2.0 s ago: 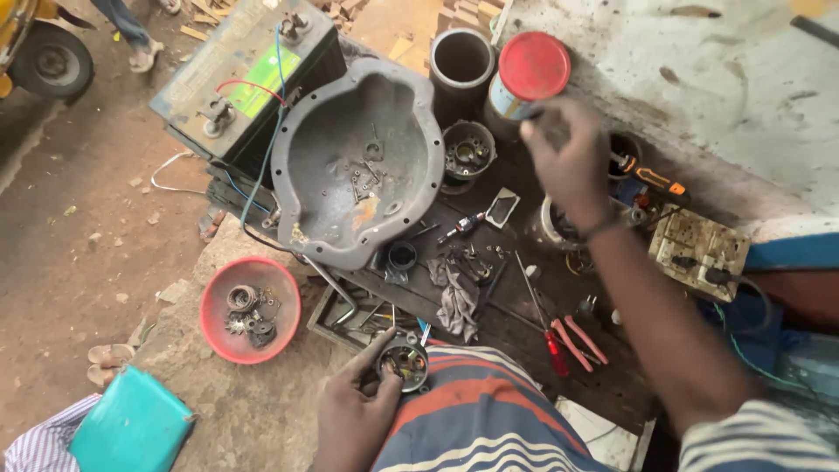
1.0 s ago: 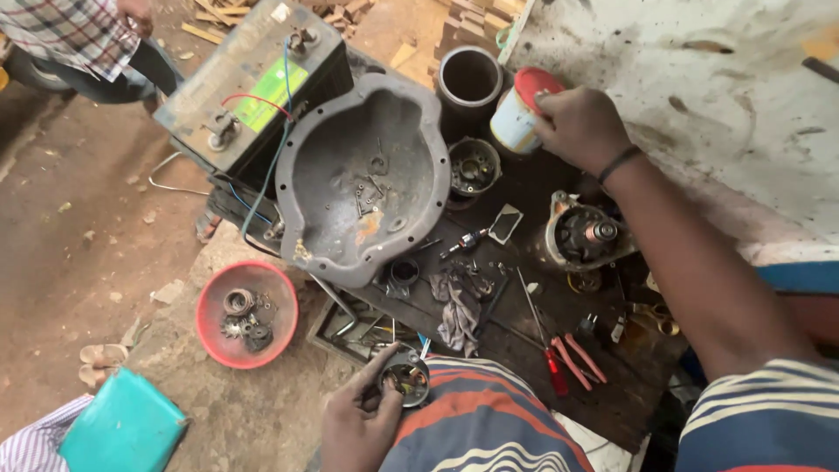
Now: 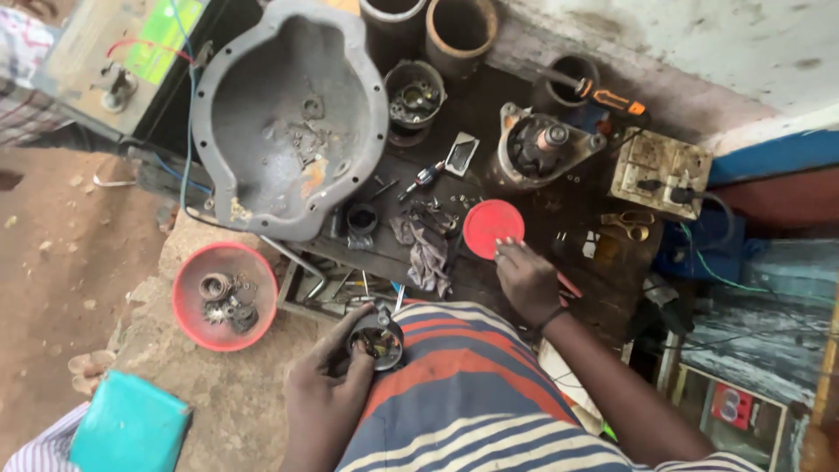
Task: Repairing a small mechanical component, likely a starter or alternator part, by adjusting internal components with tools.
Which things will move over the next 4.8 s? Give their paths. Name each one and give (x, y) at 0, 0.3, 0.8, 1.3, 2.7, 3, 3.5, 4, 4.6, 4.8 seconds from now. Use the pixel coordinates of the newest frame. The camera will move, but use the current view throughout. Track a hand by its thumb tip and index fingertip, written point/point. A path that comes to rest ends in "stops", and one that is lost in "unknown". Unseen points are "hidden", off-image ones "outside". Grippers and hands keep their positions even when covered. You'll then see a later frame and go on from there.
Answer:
round metal brush-holder end cap: (376, 344) (367, 344) (377, 345) (381, 345) (341, 354) (322, 362) (372, 321) (352, 334) stops
red plastic lid: (493, 228) (489, 234) (486, 236) (486, 236) (547, 234) stops
small motor armature: (425, 177) (425, 177) (425, 177) (425, 177) (425, 177) (405, 173) (508, 229) (503, 229) stops
left hand: (362, 351)/(361, 306) (354, 352)/(351, 308) (364, 352)/(362, 309) (365, 351)/(363, 309) (329, 367)/(316, 327) (311, 374)/(297, 335) (358, 330)/(356, 288) (336, 340)/(336, 299) stops
right hand: (499, 259)/(498, 255) (500, 267)/(503, 268) (500, 268)/(498, 253) (500, 268)/(494, 242) (424, 183)/(406, 169) (412, 189)/(405, 169) (494, 242)/(507, 233) (489, 237)/(502, 233) stops

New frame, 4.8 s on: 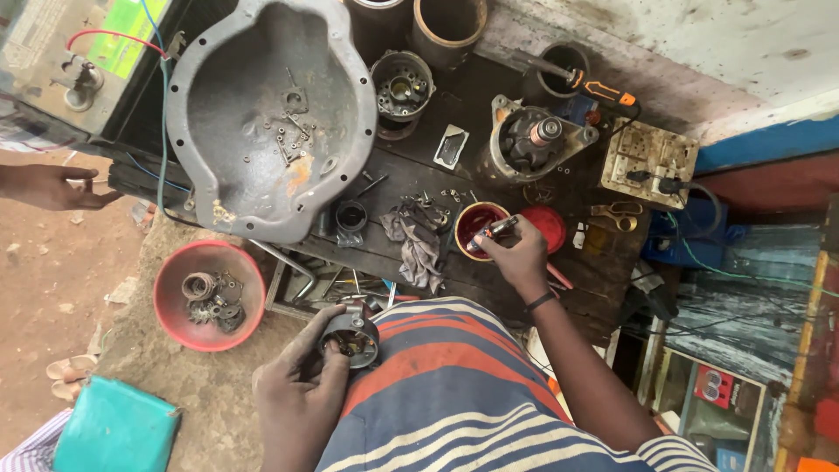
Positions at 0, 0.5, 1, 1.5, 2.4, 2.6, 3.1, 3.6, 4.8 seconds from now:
round metal brush-holder end cap: (349, 341) (347, 340) (348, 341) (349, 343) (331, 388) (321, 396) (327, 377) (334, 373) (351, 309)
small motor armature: (496, 229) (496, 232) (497, 239) (480, 242) (411, 252) (401, 252) (396, 262) (398, 258) hidden
left hand: (335, 345)/(334, 306) (332, 347)/(331, 304) (334, 349)/(334, 306) (332, 349)/(333, 307) (318, 395)/(313, 357) (308, 403)/(300, 366) (312, 386)/(311, 344) (318, 378)/(320, 337) (348, 317)/(348, 280)
right hand: (481, 238)/(495, 231) (485, 232)/(498, 234) (506, 222)/(507, 230) (493, 216)/(479, 238) (420, 231)/(407, 249) (412, 227)/(411, 244) (401, 233)/(422, 247) (402, 237)/(427, 253) (371, 354)/(345, 323)

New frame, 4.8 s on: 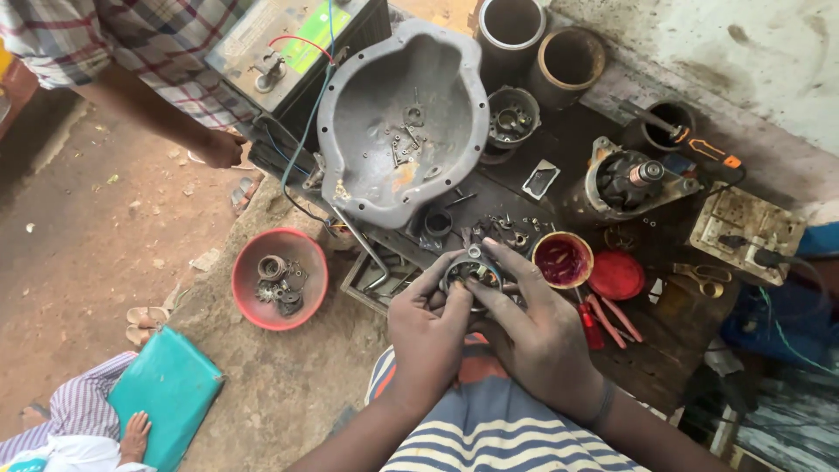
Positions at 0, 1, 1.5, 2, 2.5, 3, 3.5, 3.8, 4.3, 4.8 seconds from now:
round metal brush-holder end cap: (472, 278) (529, 280) (573, 261) (544, 317) (551, 370) (571, 379) (568, 371) (574, 364) (581, 371) (581, 378)
left hand: (465, 285)/(469, 256) (509, 279)/(505, 228) unknown
right hand: (482, 321)/(473, 283) (530, 303)/(529, 283) (573, 299)/(586, 295) (545, 362)/(553, 345) (550, 403)/(555, 372) (597, 391)/(608, 372) (577, 379)/(593, 365) (572, 372)/(583, 352) (572, 382)/(582, 355) (573, 375)/(592, 348)

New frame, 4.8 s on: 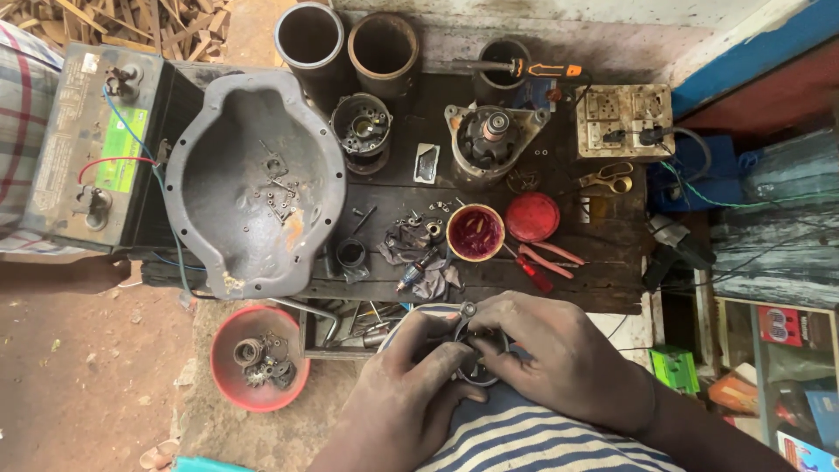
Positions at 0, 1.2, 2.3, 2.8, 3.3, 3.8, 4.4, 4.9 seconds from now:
round metal brush-holder end cap: (480, 351) (486, 457) outside outside outside outside outside outside
left hand: (478, 394)/(470, 360) outside/(458, 442) outside outside outside outside outside unknown
right hand: (476, 351)/(477, 321) (523, 449)/(473, 442) outside outside outside outside/(486, 471) (480, 466)/(491, 469) unknown

